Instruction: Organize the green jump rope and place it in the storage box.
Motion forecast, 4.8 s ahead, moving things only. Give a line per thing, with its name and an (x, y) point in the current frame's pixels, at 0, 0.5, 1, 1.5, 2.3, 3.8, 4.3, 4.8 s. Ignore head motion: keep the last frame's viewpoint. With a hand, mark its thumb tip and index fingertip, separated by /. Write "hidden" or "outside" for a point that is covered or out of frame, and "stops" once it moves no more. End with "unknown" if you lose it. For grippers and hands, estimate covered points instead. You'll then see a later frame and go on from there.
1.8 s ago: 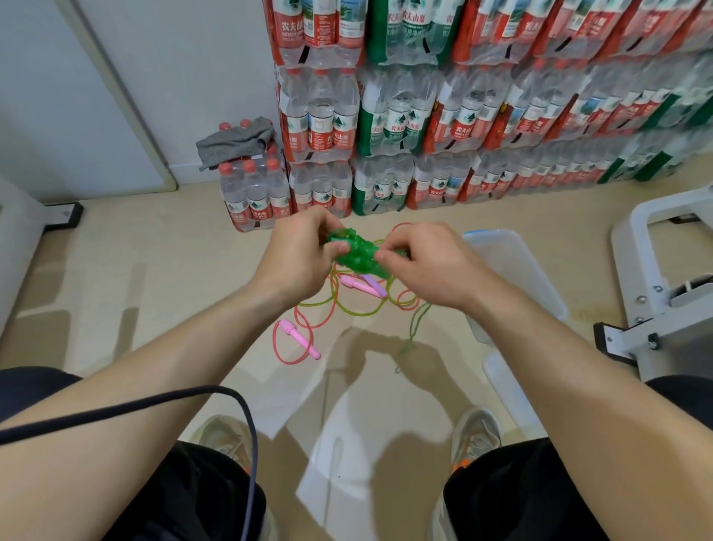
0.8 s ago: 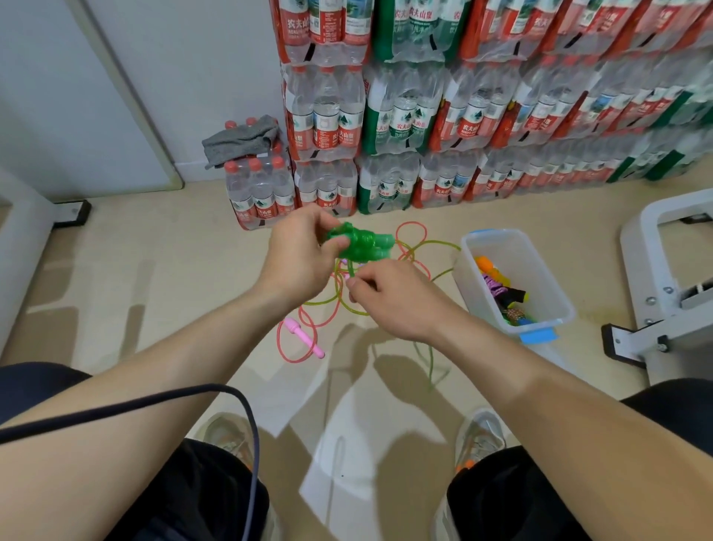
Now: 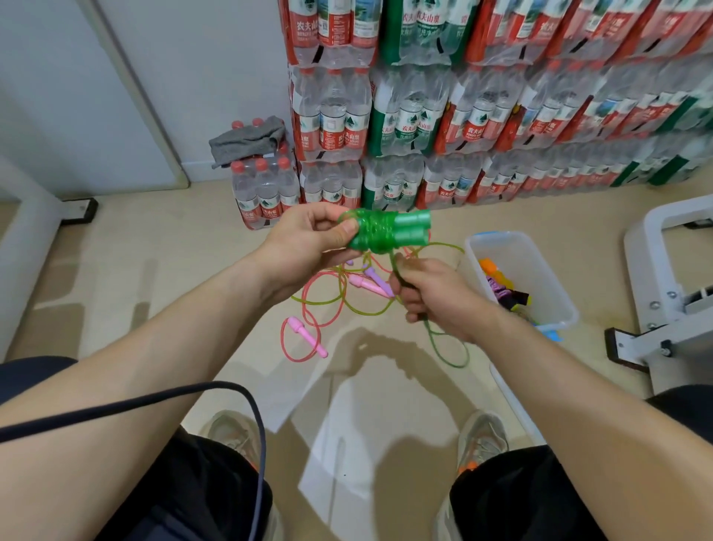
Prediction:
green jump rope: (380, 231) (366, 241) (393, 244) (363, 227) (357, 228) (369, 255) (367, 271) (370, 275)
left hand: (352, 229)/(355, 228) (346, 229)/(340, 224) (360, 237)/(363, 231) (336, 221)/(334, 219) (330, 220)/(331, 220) (347, 245)/(347, 232) (391, 268)/(367, 271) (385, 272)/(364, 283)
right hand: (392, 258)/(395, 287) (378, 261)/(382, 274) (412, 230)/(415, 245) (396, 252)/(379, 267) (400, 255)/(377, 255) (400, 280)/(391, 286) (389, 289)/(387, 305) (392, 288)/(380, 291)

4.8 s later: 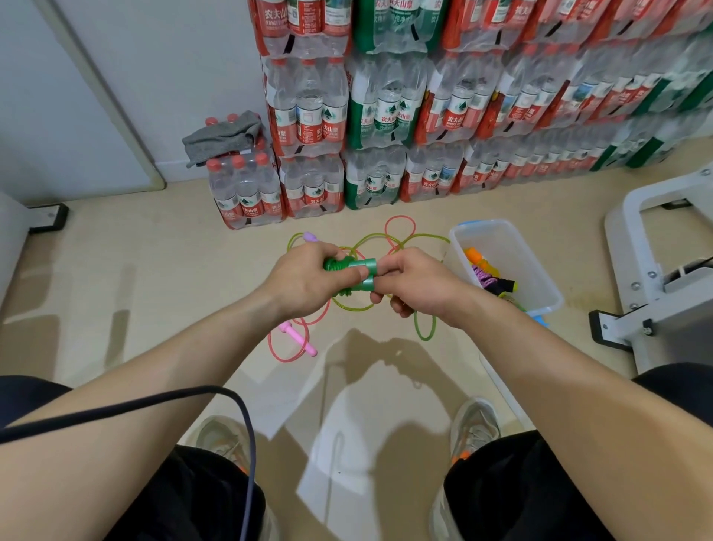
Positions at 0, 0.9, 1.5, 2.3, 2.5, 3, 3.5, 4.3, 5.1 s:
green jump rope: (352, 271) (353, 265) (354, 270) (347, 296) (348, 298) (357, 292) (358, 281) (353, 273) (341, 275)
left hand: (367, 267)/(346, 279) (362, 255)/(349, 274) (358, 255)/(341, 288) (362, 283)/(336, 303) (365, 288)/(338, 307) (364, 283)/(349, 292) (355, 276)/(369, 260) (358, 289)/(355, 253) (332, 264)/(320, 261)
right hand: (375, 283)/(363, 287) (382, 265)/(371, 280) (392, 281)/(388, 276) (398, 284)/(385, 282) (384, 293)/(377, 291) (374, 284)/(371, 289) (373, 275)/(369, 280) (366, 285)/(358, 294) (372, 282)/(368, 276)

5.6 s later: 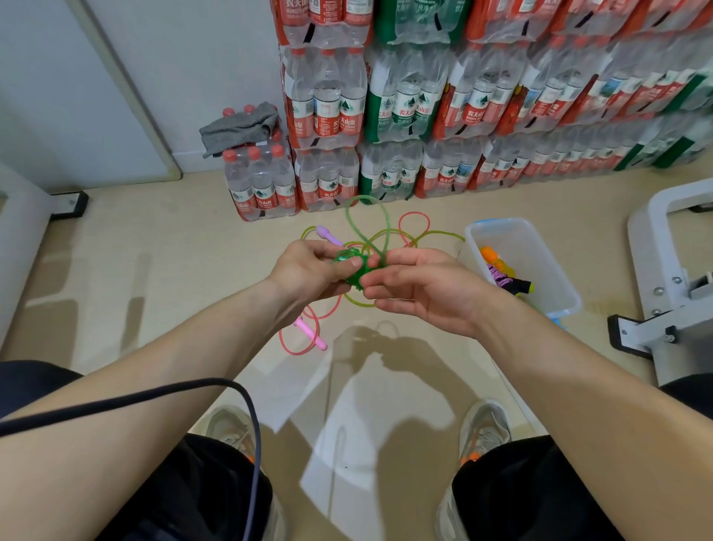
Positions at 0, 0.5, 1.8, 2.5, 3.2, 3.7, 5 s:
green jump rope: (356, 267) (369, 281) (389, 303) (384, 298) (388, 309) (383, 317) (381, 306)
left hand: (362, 263)/(355, 260) (348, 264)/(353, 264) (363, 283)/(376, 279) (351, 281)/(367, 267) (361, 283)/(371, 277) (371, 295)/(370, 285) (359, 290)/(370, 274)
right hand: (382, 282)/(366, 267) (372, 255)/(376, 283) (371, 249)/(377, 265) (371, 265)/(380, 271) (377, 283)/(381, 284) (377, 299)/(382, 299) (381, 284)/(379, 284)

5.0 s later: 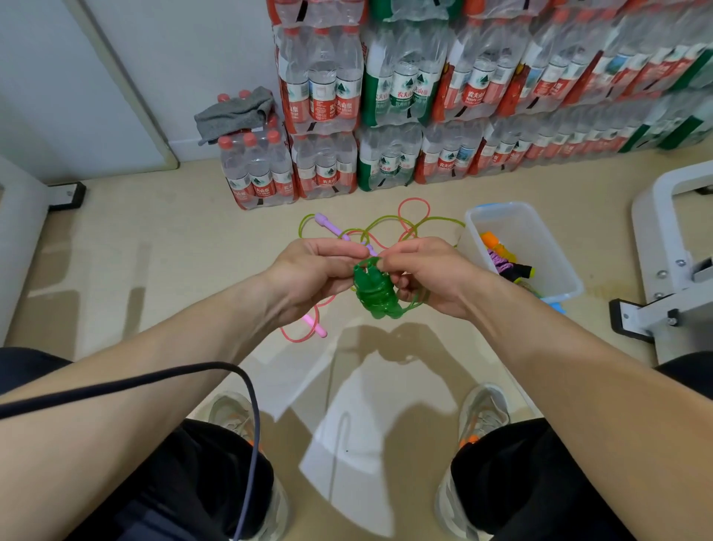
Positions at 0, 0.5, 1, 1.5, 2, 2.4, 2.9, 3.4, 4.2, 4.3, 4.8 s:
green jump rope: (377, 290) (380, 295) (376, 293) (375, 292) (373, 294) (387, 283) (387, 291) (384, 294) (422, 289) (434, 287) (511, 260)
left hand: (354, 274)/(365, 258) (368, 272)/(370, 256) (372, 271)/(367, 260) (368, 272)/(372, 250) (364, 271)/(371, 255) (343, 238)/(354, 228) (331, 252)/(335, 260) (325, 245)/(326, 254) (391, 241)/(387, 244) (394, 236)/(377, 236) (474, 210)/(448, 214)
right hand: (377, 268)/(374, 267) (383, 269)/(386, 263) (382, 271)/(373, 263) (384, 269)/(379, 257) (383, 272)/(374, 259) (378, 250)/(368, 255) (390, 233)/(360, 275) (377, 259)/(363, 271) (416, 252)/(395, 281) (430, 248)/(407, 282) (502, 262)/(499, 248)

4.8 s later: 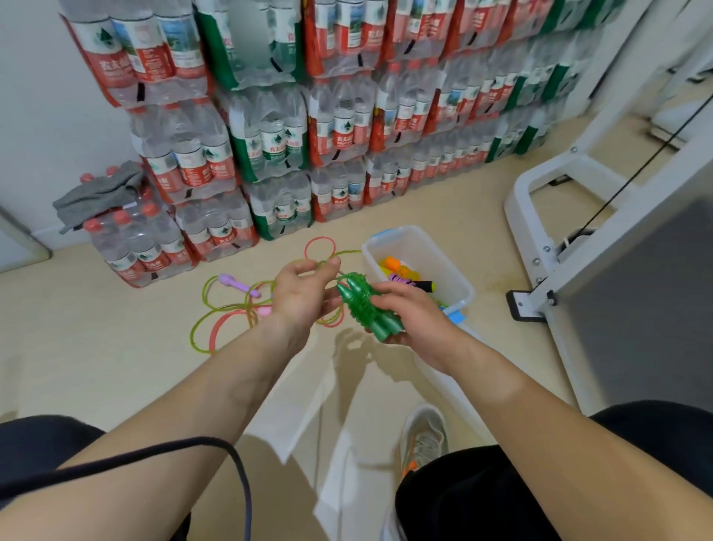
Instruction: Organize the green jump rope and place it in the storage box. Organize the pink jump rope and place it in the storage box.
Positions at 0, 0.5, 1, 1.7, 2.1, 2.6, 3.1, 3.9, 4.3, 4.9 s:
green jump rope: (367, 305) (421, 279) (414, 298) (401, 305) hidden hidden hidden hidden hidden hidden
pink jump rope: (265, 312) (265, 312) (265, 312) (265, 312) (265, 312) (235, 337) (234, 327) (215, 298) (246, 260) (235, 267)
left hand: (336, 258)/(319, 264) (395, 275)/(401, 266) (397, 285)/(401, 282) (258, 363)/(269, 360) (201, 393)/(201, 389) (215, 379)/(212, 393) (203, 350)/(204, 352) (190, 272)/(194, 291) (155, 245)/(173, 255) (223, 282)/(224, 296)
right hand: (372, 301)/(366, 289) (419, 283)/(425, 275) (425, 293)/(425, 292) (296, 344)/(296, 346) (258, 372)/(255, 366) (217, 387)/(223, 386) (238, 379)/(254, 364) (223, 310)/(203, 268) (272, 313)/(277, 323) (266, 187)/(258, 197)

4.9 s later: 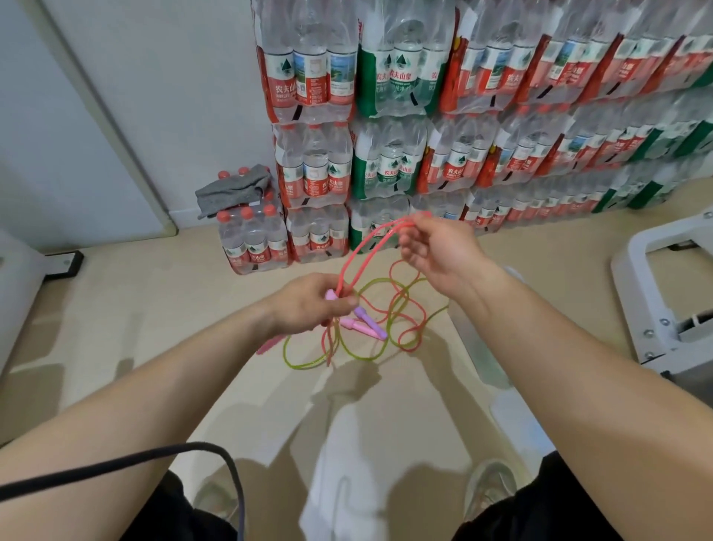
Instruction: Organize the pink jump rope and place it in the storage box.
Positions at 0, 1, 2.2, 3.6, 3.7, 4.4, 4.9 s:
pink jump rope: (349, 279) (313, 264) (306, 266) (297, 254) (310, 274) (336, 278) (335, 258)
left hand: (355, 295)/(351, 308) (310, 258)/(319, 262) (301, 252)/(305, 255) (300, 257)/(302, 256) (320, 269)/(318, 277) (341, 264)/(348, 272) (325, 237)/(335, 246)
right hand: (411, 216)/(401, 223) (373, 258)/(361, 259) (377, 291)/(369, 298) (373, 296)/(371, 316) (386, 260)/(378, 278) (413, 266)/(401, 273) (358, 353)/(361, 362)

